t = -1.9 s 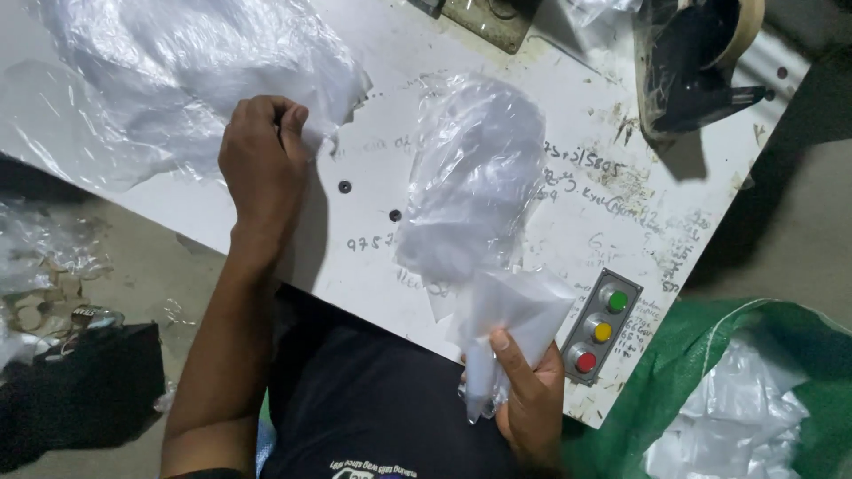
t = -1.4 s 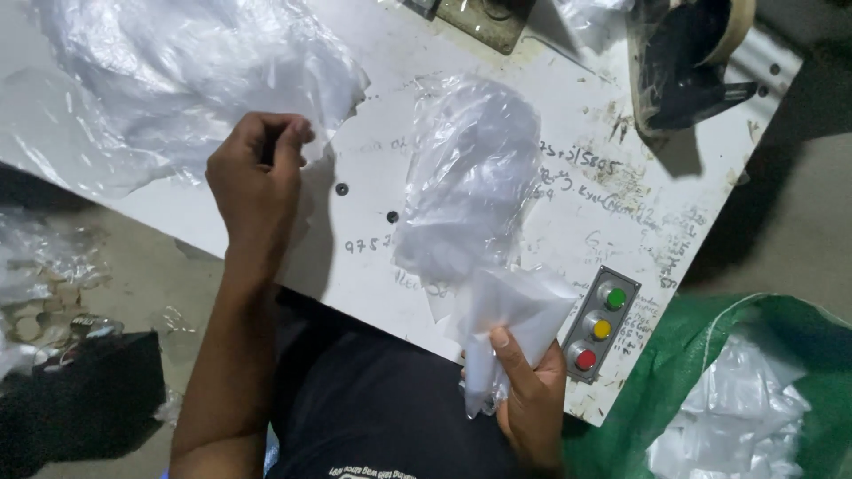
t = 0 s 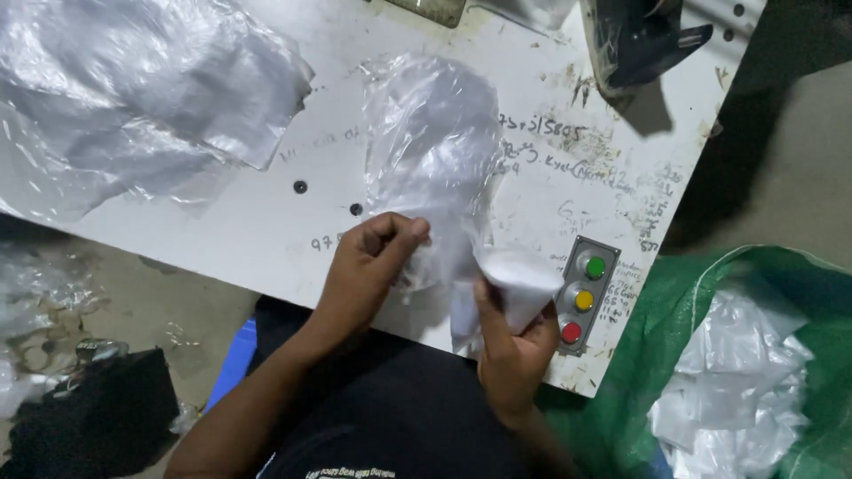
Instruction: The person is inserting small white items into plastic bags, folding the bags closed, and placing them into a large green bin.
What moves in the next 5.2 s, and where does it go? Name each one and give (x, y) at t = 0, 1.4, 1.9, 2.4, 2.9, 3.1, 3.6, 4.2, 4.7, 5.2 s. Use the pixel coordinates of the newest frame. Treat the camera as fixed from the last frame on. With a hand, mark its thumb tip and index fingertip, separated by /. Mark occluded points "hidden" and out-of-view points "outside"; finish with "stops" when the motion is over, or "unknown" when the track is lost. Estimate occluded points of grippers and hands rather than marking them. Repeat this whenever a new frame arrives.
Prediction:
stack of small translucent plastic bags: (509, 286) (496, 268) (498, 273) (485, 281) (479, 316) (479, 317) (491, 327) (500, 246) (506, 243) (567, 328)
single clear plastic bag: (426, 259) (496, 268) (498, 273) (485, 281) (479, 316) (479, 317) (491, 327) (500, 246) (506, 243) (567, 328)
left hand: (423, 227)/(426, 248) (494, 321)/(510, 275) (472, 261)/(483, 254) (475, 264)/(473, 257) (475, 290)/(472, 286) (478, 283)/(470, 280) (480, 318)/(485, 313) (510, 296)/(504, 307) (535, 310)/(524, 301) (543, 287)/(537, 272)
right hand: (477, 287)/(504, 269) (509, 291)/(516, 270) (463, 350)/(471, 323) (465, 338)/(476, 297) (493, 309)/(495, 296) (493, 306)/(498, 293) (530, 319)/(541, 291) (711, 15)/(706, 44) (606, 268)/(591, 294) (571, 324)/(583, 319)

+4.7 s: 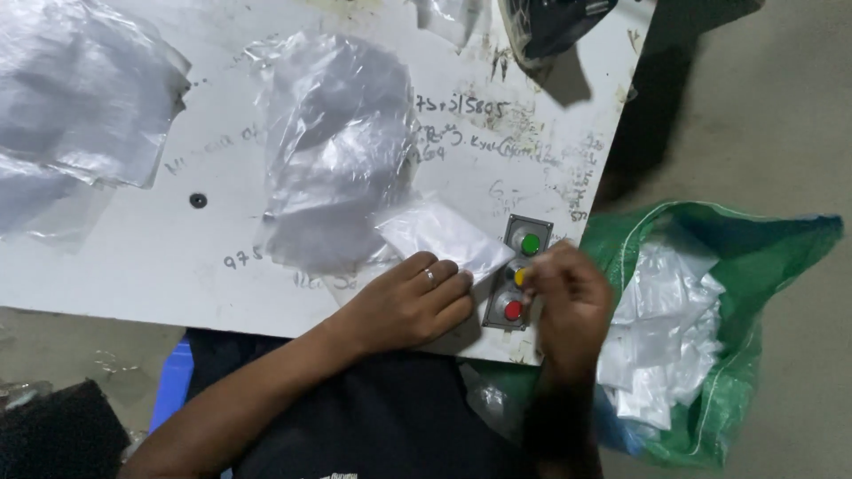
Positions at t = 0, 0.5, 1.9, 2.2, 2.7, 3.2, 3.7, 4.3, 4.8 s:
stack of small translucent plastic bags: (443, 239) (513, 314) hidden hidden hidden hidden hidden hidden hidden
stack of small translucent plastic bags: (339, 153) (339, 153) (382, 343) (448, 286) (485, 272) (464, 277) (462, 278) (439, 284) (438, 275)
single clear plastic bag: (443, 239) (513, 314) hidden hidden hidden hidden hidden hidden hidden
single clear plastic bag: hidden hidden hidden hidden hidden (111, 123) (155, 138) (210, 209) (355, 265)
left hand: (479, 306)/(468, 296) (482, 286)/(475, 270) (349, 338)/(308, 372) (379, 319)/(339, 249) (117, 148)/(126, 167) (57, 118)/(86, 139) (159, 153)/(156, 163) (186, 204)/(195, 196) (337, 222)/(350, 241)
right hand: (543, 253)/(531, 281) (516, 310)/(527, 303) (413, 406)/(423, 306) (441, 305)/(459, 278) (443, 288)/(460, 257) (435, 292)/(458, 255) (432, 291)/(460, 255) (406, 305)/(428, 261) (420, 290)/(444, 259)

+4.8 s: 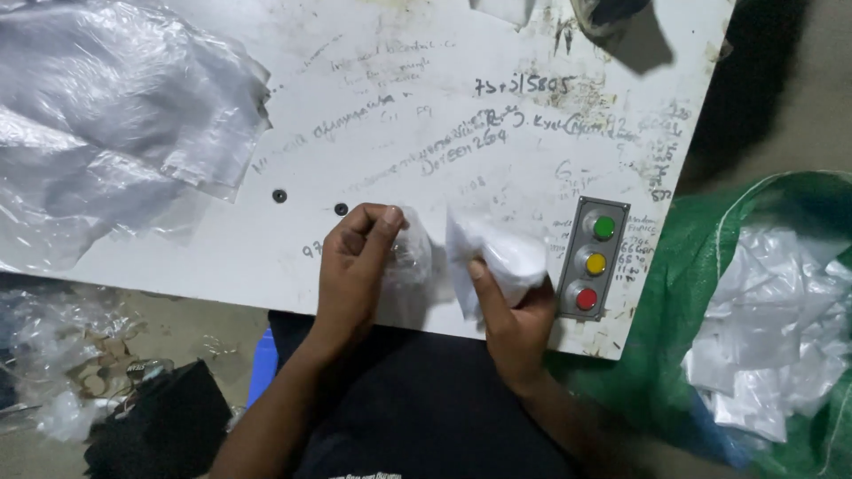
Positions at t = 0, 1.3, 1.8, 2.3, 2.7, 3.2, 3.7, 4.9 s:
stack of small translucent plastic bags: (495, 263) (466, 240) (465, 220) (453, 235) (451, 278) (426, 259) (412, 263) (418, 288)
single clear plastic bag: (410, 250) (466, 240) (465, 220) (453, 235) (451, 278) (426, 259) (412, 263) (418, 288)
left hand: (392, 208)/(405, 227) (457, 267)/(468, 223) (440, 259)/(438, 211) (446, 218)/(457, 174) (446, 266)/(446, 251) (416, 245)/(414, 238) (381, 244)/(390, 237) (406, 276)/(394, 277)
right hand: (475, 274)/(500, 243) (476, 259)/(489, 239) (422, 296)/(425, 257) (433, 312)/(446, 260) (452, 297)/(480, 223) (433, 294)/(445, 233) (422, 314)/(405, 278) (438, 269)/(451, 253)

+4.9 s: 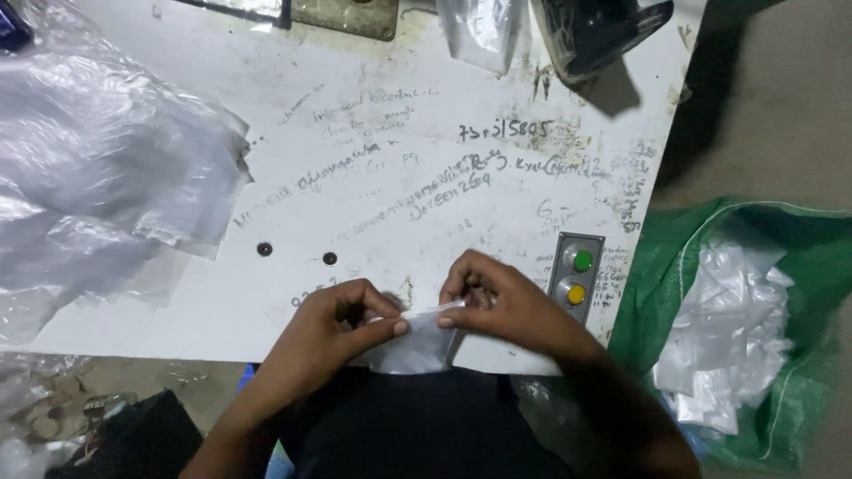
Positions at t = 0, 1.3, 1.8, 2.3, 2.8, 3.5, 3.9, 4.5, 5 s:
stack of small translucent plastic bags: (419, 339) (403, 281) (411, 268) (495, 331) hidden hidden hidden hidden hidden
stack of small translucent plastic bags: hidden hidden hidden hidden hidden outside (526, 23) (638, 222) (446, 386)
stack of small translucent plastic bags: hidden hidden hidden hidden hidden hidden outside (373, 184) (358, 205)
single clear plastic bag: (419, 339) (403, 281) (411, 268) (495, 331) hidden hidden hidden hidden hidden
left hand: (407, 327)/(394, 329) (424, 317)/(421, 329) (451, 315)/(441, 317) (483, 311)/(466, 300) outside outside outside (392, 175)/(326, 55) (415, 407)/(398, 428)
right hand: (439, 320)/(449, 301) (674, 39)/(666, 78) (556, 233)/(547, 265) (494, 321)/(498, 303) (682, 293)/(689, 278) outside (496, 48)/(566, 65) (610, 241)/(684, 233) (490, 381)/(475, 337)

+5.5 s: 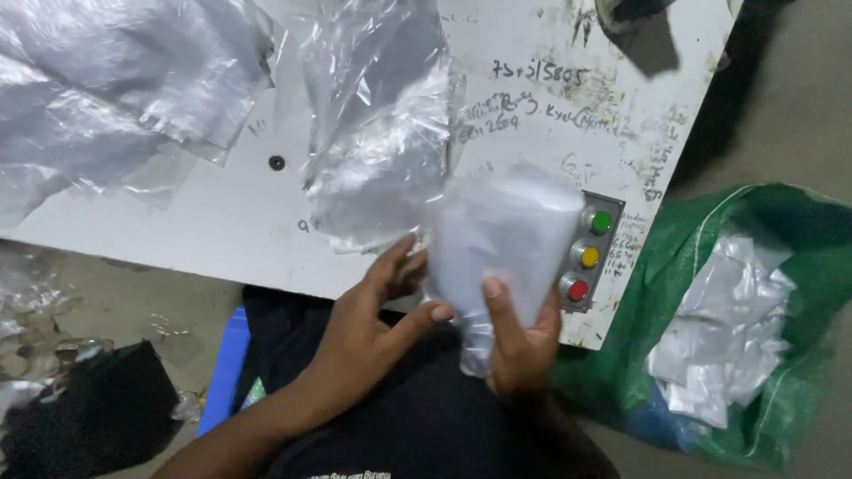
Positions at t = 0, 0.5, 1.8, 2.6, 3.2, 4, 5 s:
stack of small translucent plastic bags: (503, 255) (482, 278) (537, 246) (486, 238) (498, 239) (455, 277) (561, 217)
single clear plastic bag: hidden hidden (183, 174) (206, 217) (138, 226) (416, 241) (561, 217)
left hand: (443, 313)/(411, 234) (456, 279)/(450, 193) (194, 186)/(196, 188) (220, 275)/(230, 279) (113, 281)/(127, 284) (431, 241)/(437, 219) (585, 260)/(597, 248)
right hand: (493, 282)/(512, 255) (467, 284)/(468, 252) (510, 244)/(535, 216) (455, 256)/(488, 214) (466, 258)/(489, 219) (474, 278)/(478, 247) (585, 237)/(589, 213)

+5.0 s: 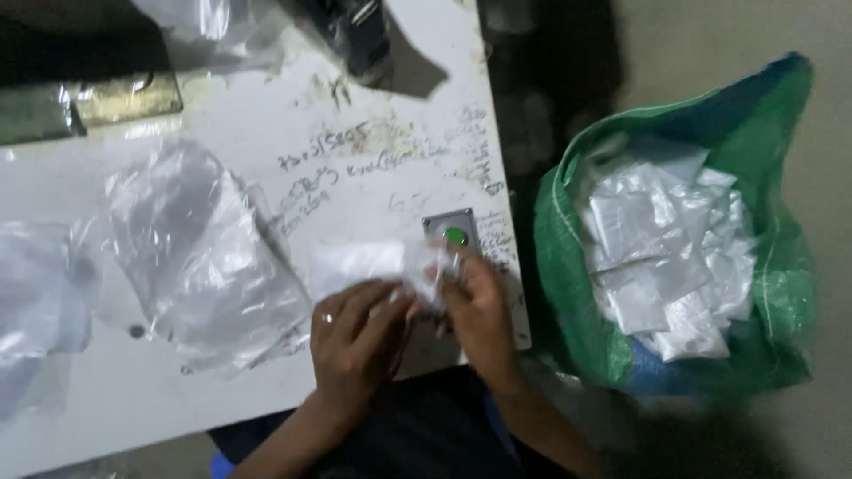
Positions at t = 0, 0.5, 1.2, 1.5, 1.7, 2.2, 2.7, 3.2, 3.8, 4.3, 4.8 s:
stack of small translucent plastic bags: (386, 273) (374, 249) (367, 336) (351, 308) (365, 343) (362, 341) (296, 298) (293, 274) (341, 277) (648, 246) hidden
single clear plastic bag: (386, 273) (374, 249) (367, 336) (351, 308) (365, 343) (362, 341) (296, 298) (293, 274) (341, 277) (648, 246) hidden
left hand: (412, 306)/(408, 294) (367, 272)/(359, 249) (357, 317)/(351, 305) (333, 302)/(335, 296) (349, 319)/(346, 301) (341, 314)/(337, 310) (288, 328)/(272, 332) (325, 314)/(326, 324) (365, 303)/(358, 307) (177, 310)/(170, 315) (164, 238)/(80, 196)
right hand: (430, 272)/(432, 245) (393, 260)/(399, 243) (383, 328)/(376, 264) (367, 358)/(356, 332) (385, 329)/(383, 292) (373, 310)/(376, 297) (385, 170)/(400, 148) (377, 34)/(397, 49) (391, 285)/(399, 297) (635, 260)/(650, 254) (215, 412)/(199, 364)

